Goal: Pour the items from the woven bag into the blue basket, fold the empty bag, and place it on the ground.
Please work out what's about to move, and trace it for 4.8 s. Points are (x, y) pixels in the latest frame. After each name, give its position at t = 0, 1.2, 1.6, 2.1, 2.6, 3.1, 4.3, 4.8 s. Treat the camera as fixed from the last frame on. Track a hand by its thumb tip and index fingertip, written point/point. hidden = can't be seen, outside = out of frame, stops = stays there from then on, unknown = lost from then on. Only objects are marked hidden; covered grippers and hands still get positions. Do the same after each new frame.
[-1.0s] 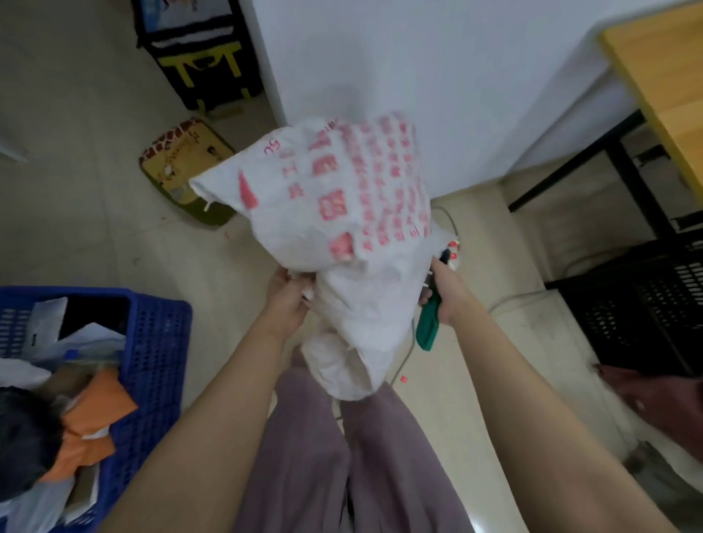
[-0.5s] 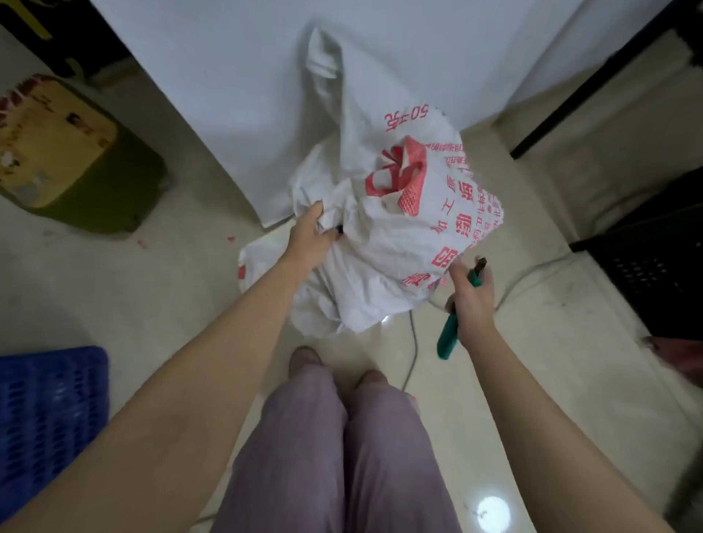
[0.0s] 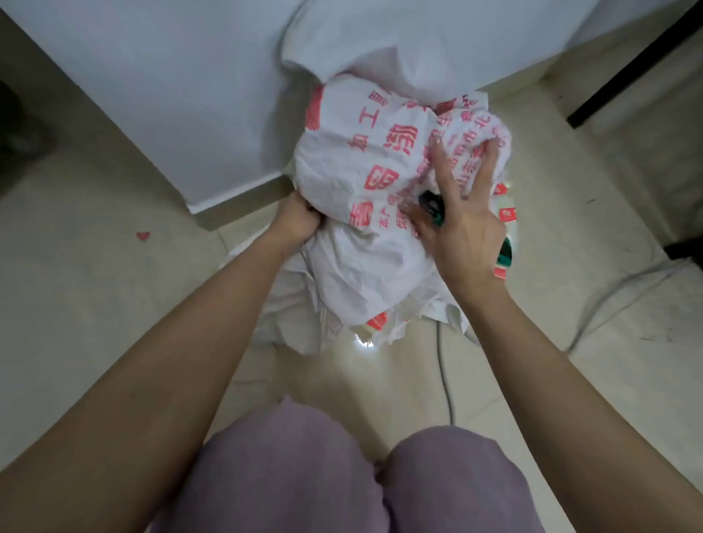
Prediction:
green utility knife: (467, 227) (384, 221) hidden hidden hidden hidden outside outside
right hand: (400, 202)/(428, 151) (305, 321)/(330, 288) unknown

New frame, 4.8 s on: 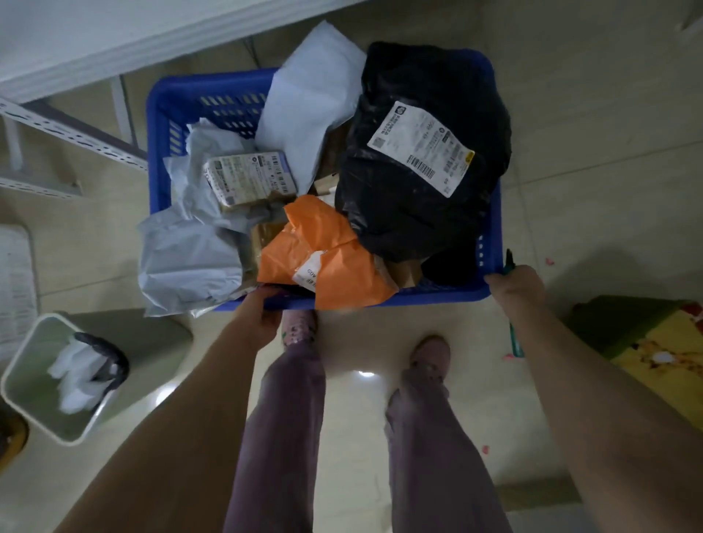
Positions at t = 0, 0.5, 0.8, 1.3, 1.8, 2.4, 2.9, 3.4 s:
green utility knife: (514, 308) (604, 303) (631, 325) outside hidden hidden outside outside
blue plastic basket: (324, 187) (338, 199) stops
left hand: (284, 290)/(283, 283) (350, 302)/(349, 310) (358, 332)/(368, 334) outside unknown
right hand: (492, 275)/(501, 281) (582, 265)/(578, 266) (602, 287)/(605, 283) outside unknown

